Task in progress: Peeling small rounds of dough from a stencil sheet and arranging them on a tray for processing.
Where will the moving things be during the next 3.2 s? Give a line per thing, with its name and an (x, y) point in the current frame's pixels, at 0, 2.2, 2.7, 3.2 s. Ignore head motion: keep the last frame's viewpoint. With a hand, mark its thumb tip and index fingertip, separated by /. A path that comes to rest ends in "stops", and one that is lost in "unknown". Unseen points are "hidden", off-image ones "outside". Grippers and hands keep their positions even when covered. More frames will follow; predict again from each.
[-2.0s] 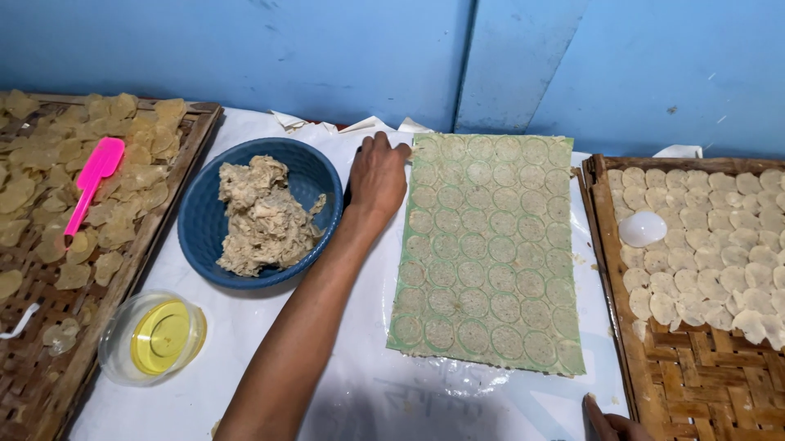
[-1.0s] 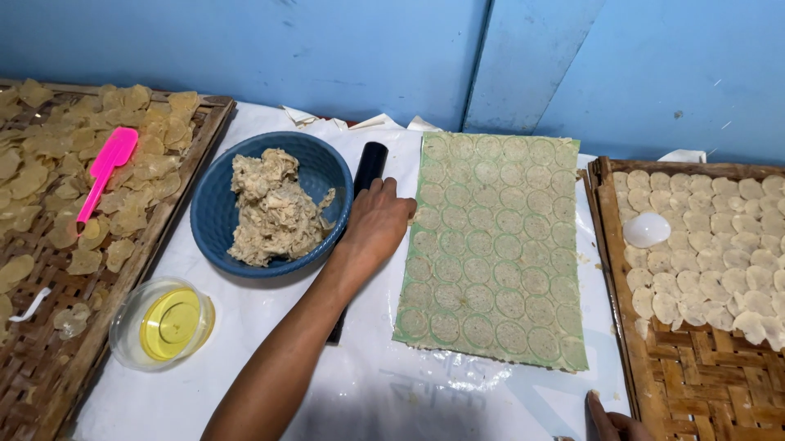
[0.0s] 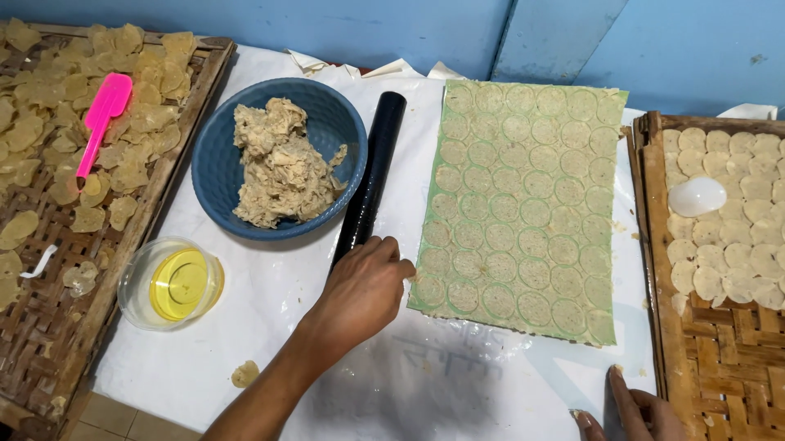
small dough scrap: (412, 277) (289, 194) (259, 164) (261, 169)
left hand: (392, 278)/(406, 278) (285, 202)/(285, 199) (261, 170)/(265, 169) (253, 180)/(259, 161)

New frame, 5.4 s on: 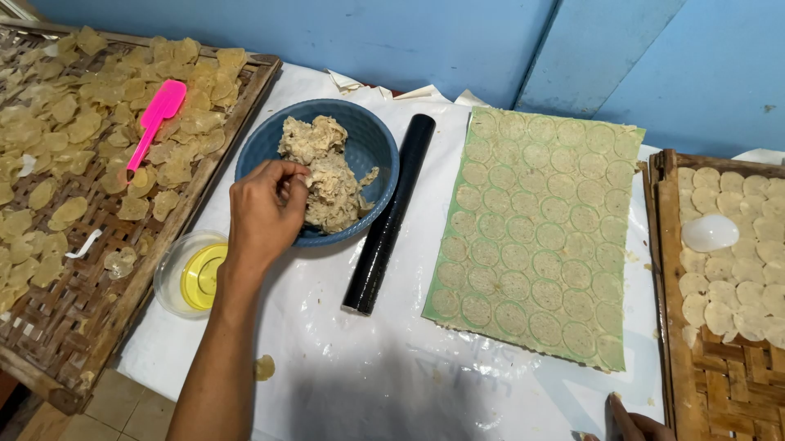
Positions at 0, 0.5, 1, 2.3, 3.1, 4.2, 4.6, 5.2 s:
green stencil sheet: (540, 229) (540, 229) (540, 229) (540, 229) (547, 240) (541, 240) (515, 290) (512, 354)
small dough round: hidden hidden hidden hidden hidden hidden (473, 300) (464, 408)
left hand: (297, 180)/(308, 179) (303, 175)/(306, 185) (297, 186)/(301, 184) (279, 202)/(277, 185) (380, 224)/(388, 212) (457, 221)/(476, 220) (434, 280)/(457, 287) (424, 345)/(447, 359)

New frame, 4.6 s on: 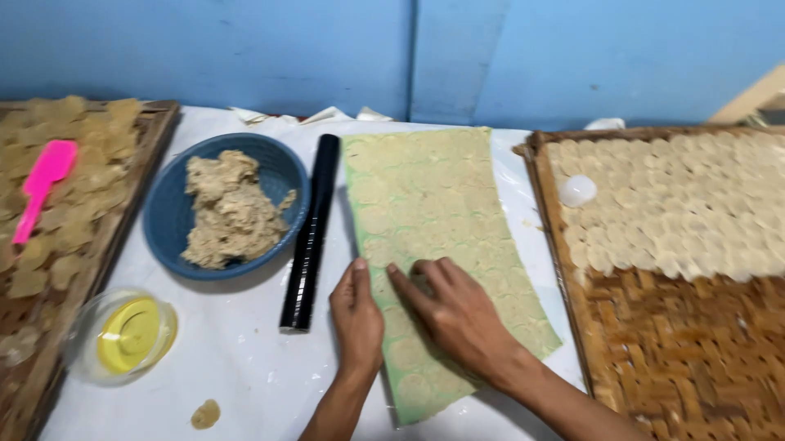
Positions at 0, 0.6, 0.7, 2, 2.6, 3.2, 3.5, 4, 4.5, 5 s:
green stencil sheet: (435, 260) (440, 311) (439, 317) (462, 344) (460, 337) (462, 337) (473, 339) (459, 290) stops
small dough round: (397, 274) (404, 366) (398, 380) (506, 331) (559, 322) (592, 273) stops
small dough round: hidden hidden hidden hidden hidden (404, 321) (404, 321) (404, 321) (402, 265) (399, 265)
left hand: (362, 267)/(385, 269) (365, 328)/(390, 336) (362, 335)/(389, 342) (381, 328)/(398, 327) (376, 327)/(395, 326) (373, 331)/(391, 325) (388, 323)/(404, 318) (378, 266)/(395, 262) (383, 275)/(396, 272) (382, 273)/(395, 272)
right hand: (407, 298)/(393, 265) (414, 371)/(416, 363) (416, 384)/(416, 377) (520, 334)/(511, 326) (576, 332)/(564, 324) (603, 274)/(606, 264) (600, 275)/(610, 254) (455, 293)/(448, 266) (405, 272)/(402, 250) (402, 271)/(407, 251)

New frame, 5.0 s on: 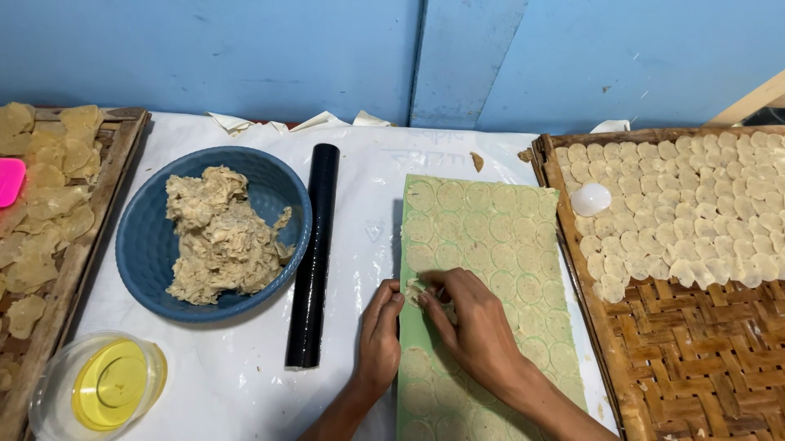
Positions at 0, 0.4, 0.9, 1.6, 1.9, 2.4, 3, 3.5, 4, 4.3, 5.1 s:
green stencil sheet: (487, 312) (494, 316) (478, 313) (487, 310) (490, 313) (500, 321) (501, 324) (500, 324) (492, 321) (485, 296) (536, 293)
small dough round: (416, 290) (439, 311) (612, 322) (645, 297) (643, 296) (639, 293) (639, 293) (639, 293) (639, 293) (639, 293) hidden
small dough round: hidden hidden (477, 278) (477, 278) (477, 278) (477, 278) (471, 297) (472, 304) (571, 318) (653, 313) (685, 285)
left hand: (397, 300)/(411, 297) (399, 294)/(423, 297) (394, 298)/(413, 303) (401, 292)/(420, 296) (403, 286)/(424, 289) (407, 292)/(435, 291) (408, 294)/(434, 294) (410, 295)/(433, 300) (405, 299)/(425, 301) (400, 285)/(421, 283) (457, 251)/(476, 250)
right hand: (423, 301)/(427, 279) (457, 314)/(453, 303) (627, 322)/(625, 314) (659, 294)/(664, 289) (597, 303)/(601, 281) (467, 313)/(459, 280) (467, 314)/(462, 290) (465, 308)/(465, 289) (572, 335)/(570, 318) (656, 320)/(657, 309) (678, 289)/(680, 279)

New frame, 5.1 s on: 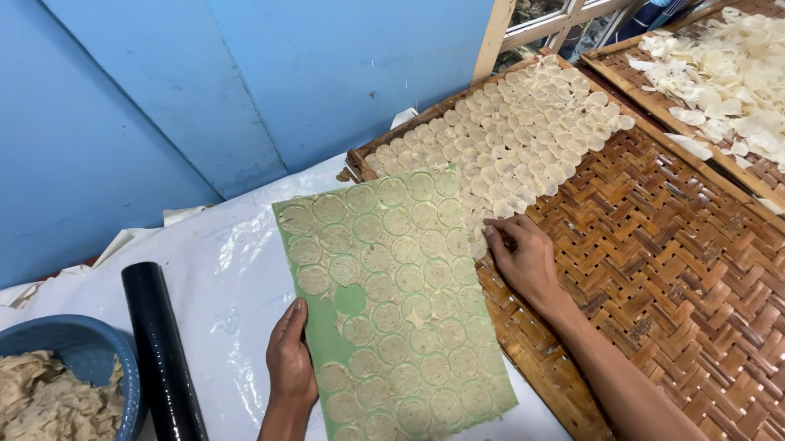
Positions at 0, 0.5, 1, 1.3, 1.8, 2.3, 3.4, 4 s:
small dough round: (358, 331) (358, 331) (354, 334) (354, 340) (412, 326) (496, 238) hidden hidden
right hand: (490, 233)/(489, 224) (443, 281)/(434, 263) (352, 345)/(347, 326) (354, 347)/(355, 339) (421, 326)/(417, 317) (501, 237)/(505, 230) (397, 327)/(385, 307) (387, 326)/(387, 314)

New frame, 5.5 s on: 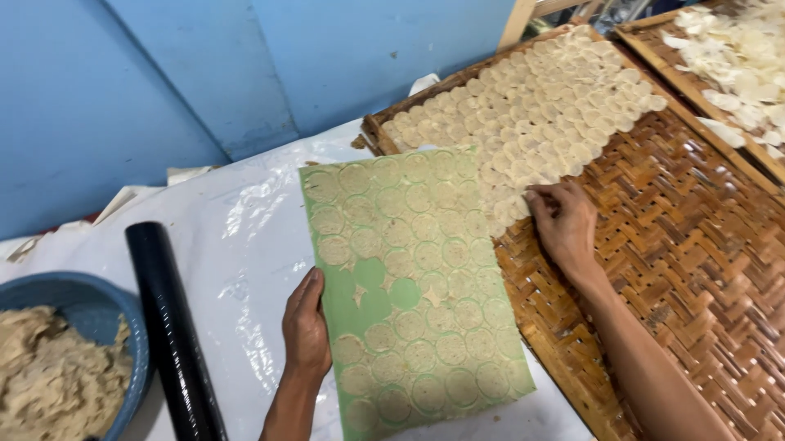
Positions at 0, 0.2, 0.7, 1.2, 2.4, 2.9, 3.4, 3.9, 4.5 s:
small dough round: (399, 262) (399, 262) (399, 264) (402, 266) (534, 231) (547, 192) hidden hidden hidden
right hand: (528, 197)/(532, 190) (495, 222)/(499, 201) (405, 279)/(396, 256) (402, 274)/(402, 256) (541, 231)/(542, 222) (550, 195)/(553, 185) (501, 219)/(504, 193) (377, 262)/(369, 229) (368, 252)/(371, 228)

